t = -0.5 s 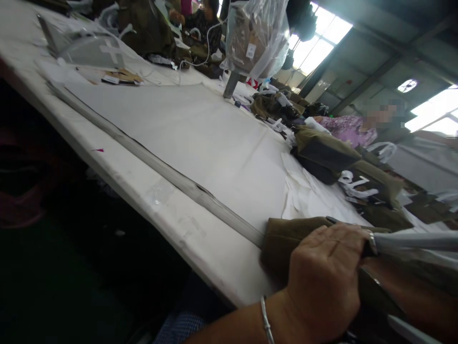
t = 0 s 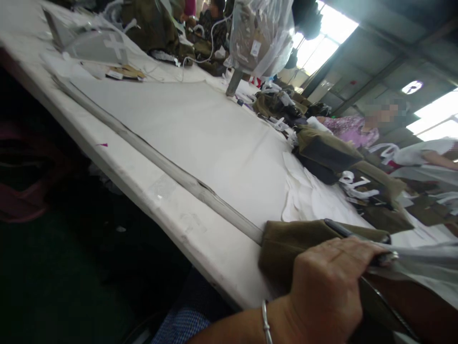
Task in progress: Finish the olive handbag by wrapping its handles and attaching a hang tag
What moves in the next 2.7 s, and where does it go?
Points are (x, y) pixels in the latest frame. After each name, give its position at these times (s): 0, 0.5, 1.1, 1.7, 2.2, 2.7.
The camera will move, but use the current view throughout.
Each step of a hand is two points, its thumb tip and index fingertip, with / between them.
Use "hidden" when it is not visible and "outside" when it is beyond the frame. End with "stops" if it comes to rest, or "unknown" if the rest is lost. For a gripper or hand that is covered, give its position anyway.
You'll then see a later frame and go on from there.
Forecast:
olive handbag: (336, 272) (381, 312) hidden outside outside (393, 326)
left hand: (365, 270)/(394, 248) (318, 219)/(311, 199) unknown

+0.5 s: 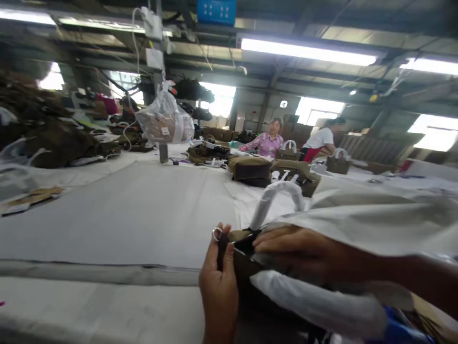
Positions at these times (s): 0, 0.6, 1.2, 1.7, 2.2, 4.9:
olive handbag: (286, 287) outside (323, 315) (316, 311) (295, 292) (312, 286)
large white stuffing paper: hidden (402, 244) (334, 246) (349, 286) (369, 341) hidden
left hand: (230, 243)/(226, 227) (384, 287)/(394, 226) (328, 259)/(328, 239) unknown

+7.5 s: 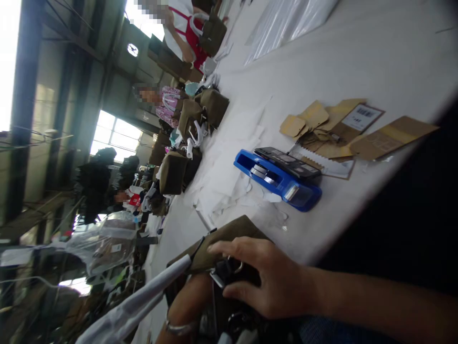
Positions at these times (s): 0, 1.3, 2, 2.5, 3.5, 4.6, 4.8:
olive handbag: (225, 277) (217, 324) (224, 306) outside outside outside outside
left hand: (236, 260)/(240, 238) (216, 261)/(220, 254) (157, 337)/(165, 319) outside outside outside outside
right hand: (228, 289)/(211, 249) (208, 262)/(212, 231) (233, 234)/(236, 210) (258, 304)/(251, 245) outside/(186, 305) (201, 305)/(173, 279) (197, 307)/(181, 288)

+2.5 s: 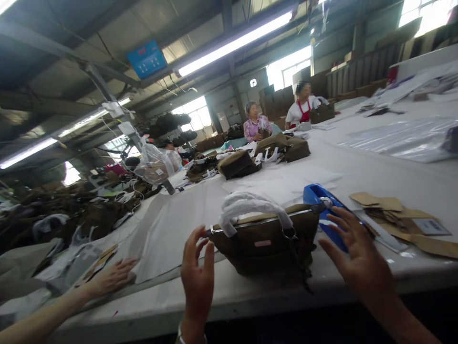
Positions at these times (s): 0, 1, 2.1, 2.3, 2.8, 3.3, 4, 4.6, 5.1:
olive handbag: (266, 241) (267, 256) (265, 268) (266, 269) (263, 252) (252, 246) (259, 248) (279, 257) (275, 264)
white paper handle strip: hidden hidden hidden hidden hidden (293, 218) (308, 214) (274, 209) (265, 210)
left hand: (210, 242)/(202, 226) (229, 220)/(235, 241) (249, 210)/(250, 216) (258, 207)/(260, 223) (214, 201)/(215, 199) (227, 212)/(234, 220) (252, 191)/(261, 206) (262, 197)/(281, 229) (264, 196)/(265, 201)
right hand: (321, 236)/(339, 207) (295, 214)/(279, 207) (270, 221)/(263, 197) (273, 217)/(266, 204) (326, 218)/(319, 211) (287, 220)/(291, 217) (299, 199)/(296, 202) (279, 206)/(273, 212) (286, 220)/(285, 215)

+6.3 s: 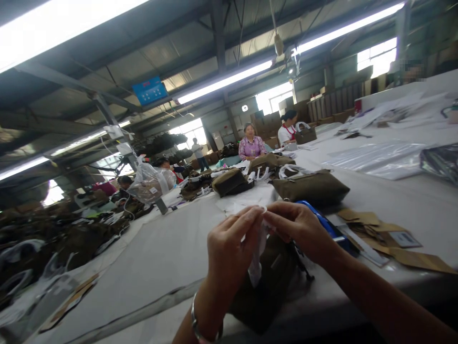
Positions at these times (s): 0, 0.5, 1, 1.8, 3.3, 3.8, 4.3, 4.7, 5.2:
olive handbag: (266, 282) (268, 281) (267, 283) (268, 279) (254, 260) (247, 260) (249, 262) (239, 252) (242, 253)
white paper handle strip: (262, 215) (262, 214) (258, 214) (279, 226) (255, 226) (255, 234) (253, 230) (244, 228) (248, 230)
left hand: (259, 221)/(266, 208) (259, 222)/(267, 211) (257, 209)/(251, 200) (267, 218)/(261, 217) (263, 252)/(275, 245) (285, 256)/(283, 247) (284, 252)/(274, 247) (275, 249)/(266, 243) (278, 272)/(278, 256)
right hand: (260, 215)/(256, 218) (258, 217)/(259, 223) (261, 214)/(259, 206) (272, 219)/(264, 202) (299, 251)/(299, 246) (292, 254)/(290, 248) (310, 252)/(301, 249) (314, 261)/(308, 248) (331, 277)/(326, 279)

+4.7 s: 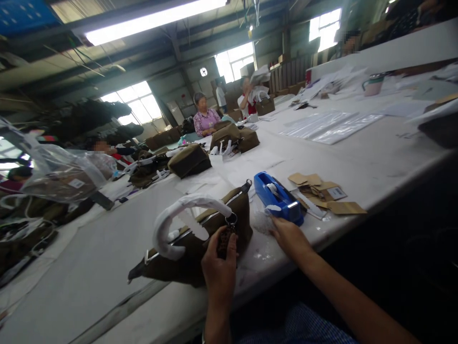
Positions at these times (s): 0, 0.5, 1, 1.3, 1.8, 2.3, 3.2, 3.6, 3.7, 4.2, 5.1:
left hand: (234, 234)/(226, 227) (237, 260)/(236, 245) (270, 256)/(277, 253) (289, 273)/(300, 297) (274, 278)/(280, 287) (242, 246)/(239, 239) (248, 241)/(239, 231) (248, 241)/(239, 232) (248, 242)/(239, 233) (247, 241)/(238, 229) (241, 238)/(245, 236)
right hand: (272, 229)/(267, 218) (286, 243)/(282, 245) (294, 273)/(284, 269) (278, 276)/(266, 272) (313, 238)/(319, 215) (267, 229)/(264, 231) (259, 221)/(256, 223) (252, 221)/(246, 224) (250, 220)/(245, 224) (247, 221)/(241, 225) (245, 236)/(241, 236)

